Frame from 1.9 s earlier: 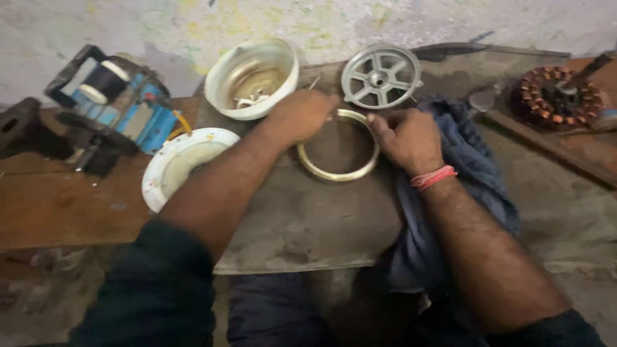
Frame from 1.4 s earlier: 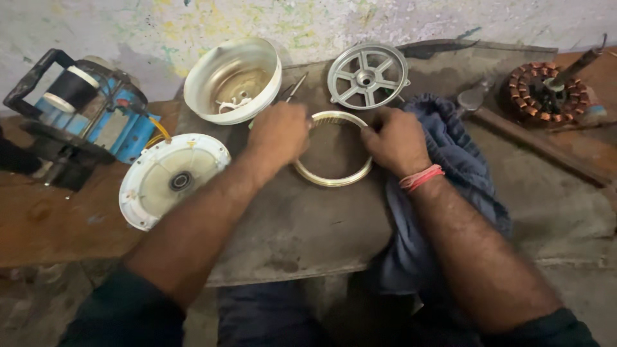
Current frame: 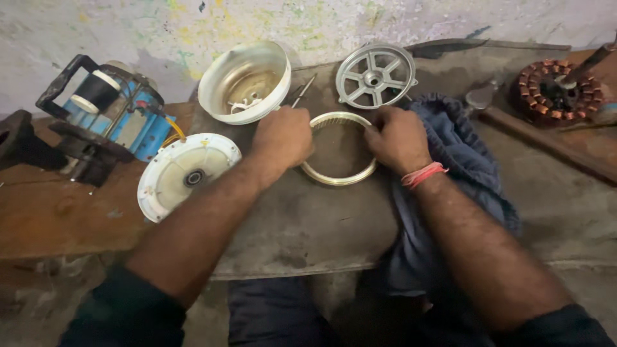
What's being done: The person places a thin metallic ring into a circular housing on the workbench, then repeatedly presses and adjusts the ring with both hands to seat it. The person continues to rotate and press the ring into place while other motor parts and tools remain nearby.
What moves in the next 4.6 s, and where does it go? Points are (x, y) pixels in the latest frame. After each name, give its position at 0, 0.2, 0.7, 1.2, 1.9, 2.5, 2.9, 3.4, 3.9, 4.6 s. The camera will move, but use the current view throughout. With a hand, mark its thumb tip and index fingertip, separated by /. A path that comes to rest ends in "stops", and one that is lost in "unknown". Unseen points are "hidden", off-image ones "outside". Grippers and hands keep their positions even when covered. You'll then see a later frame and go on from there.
left hand: (303, 135)/(300, 132) (343, 117)/(350, 112) (311, 125)/(310, 125) (306, 135)/(302, 127) (300, 138)/(297, 133) (303, 126)/(302, 126) (356, 118)/(358, 114) (339, 110)/(339, 110) (302, 135)/(299, 130) (309, 127)/(309, 127)

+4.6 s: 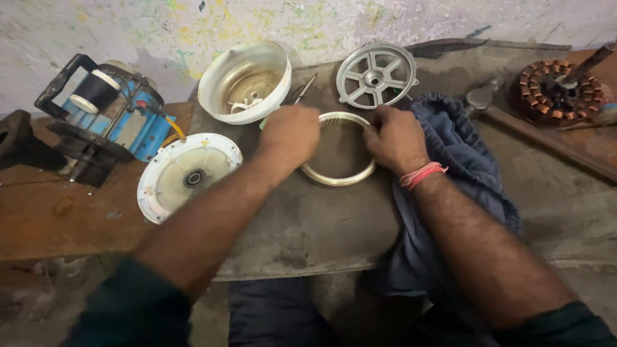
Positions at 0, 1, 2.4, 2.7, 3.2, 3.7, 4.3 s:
left hand: (308, 127)/(307, 127) (331, 115)/(333, 114) (301, 137)/(299, 134) (348, 116)/(349, 110) (336, 113)/(337, 112) (305, 130)/(305, 127) (305, 131)/(305, 133)

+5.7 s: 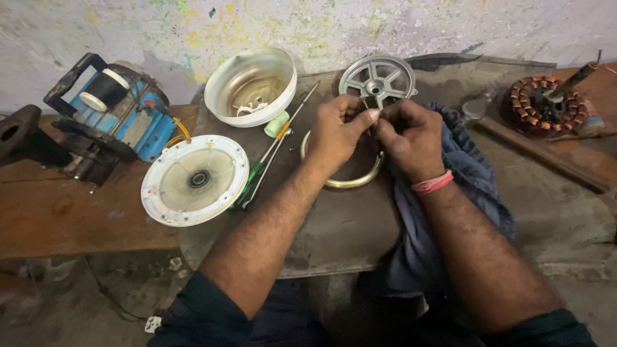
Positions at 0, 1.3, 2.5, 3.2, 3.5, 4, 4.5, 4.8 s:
dark brown sandpaper piece: (373, 108) hidden (351, 111) (347, 111) (348, 122) (344, 128) (348, 124) (355, 122)
left hand: (374, 112)/(370, 109) (315, 132)/(311, 127) (334, 127)/(327, 112) (332, 126)/(324, 118) (350, 136)/(344, 106) (341, 138)/(343, 127) (343, 140)/(339, 124) (343, 141)/(340, 116)
right hand: (380, 122)/(383, 122) (364, 102)/(355, 102) (398, 80)/(374, 88) (368, 115)/(365, 88) (363, 119)/(361, 107) (351, 132)/(353, 124) (351, 131)/(356, 123) (359, 118)/(364, 110)

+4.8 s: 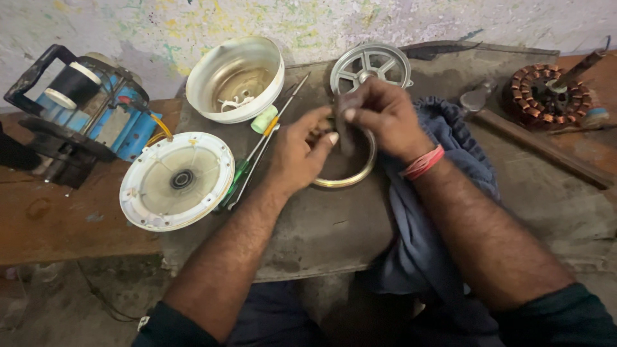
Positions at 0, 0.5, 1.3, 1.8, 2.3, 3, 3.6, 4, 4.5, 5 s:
dark brown sandpaper piece: (346, 117) (382, 89) hidden hidden hidden hidden hidden hidden hidden hidden
left hand: (334, 137)/(330, 111) (315, 124)/(310, 115) (315, 128)/(311, 119) (307, 128)/(306, 113) stops
right hand: (350, 113)/(355, 104) (382, 92)/(387, 85) (354, 118)/(360, 112) (363, 114)/(372, 116) (361, 116)/(371, 112) (355, 120)/(359, 113) (354, 124)/(365, 122) (362, 120)/(371, 122) (356, 123)/(367, 120) (332, 115)/(336, 111)

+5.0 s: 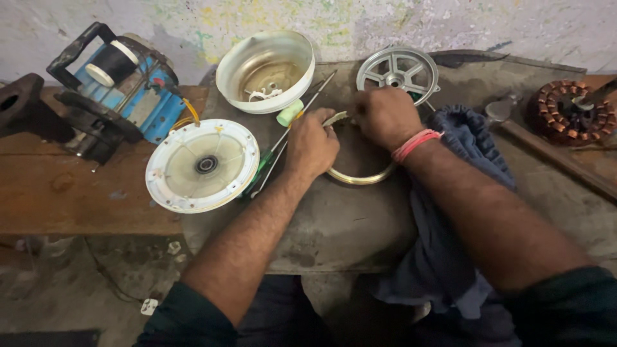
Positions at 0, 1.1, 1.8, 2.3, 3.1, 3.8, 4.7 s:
dark brown sandpaper piece: hidden hidden hidden hidden (407, 129) (395, 107) (393, 102)
left hand: (329, 125)/(333, 111) (329, 127)/(335, 109) (329, 129)/(334, 110) (328, 129)/(334, 110) (341, 117)/(345, 111) (396, 117)/(383, 117) (387, 123)/(384, 96)
right hand: (356, 115)/(360, 111) (379, 115)/(385, 112) (384, 118)/(391, 114) (383, 108)/(387, 110) (409, 99)/(411, 106) (402, 105)/(413, 95) (397, 115)/(406, 88)

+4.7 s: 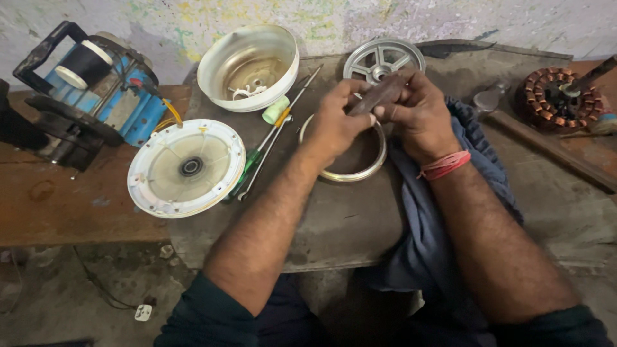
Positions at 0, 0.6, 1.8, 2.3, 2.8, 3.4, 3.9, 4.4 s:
dark brown sandpaper piece: (377, 96) (376, 113) (374, 125) (353, 111) (341, 107) (346, 109) (336, 104) (342, 108)
left hand: (372, 118)/(368, 91) (367, 126)/(369, 116) (324, 116)/(321, 109) stops
right hand: (381, 110)/(389, 82) (388, 109)/(387, 110) (375, 134)/(384, 129) (359, 114)/(367, 108) (354, 106)/(350, 101) (351, 113)/(356, 108) (351, 102)/(355, 101) (354, 112)/(356, 109)

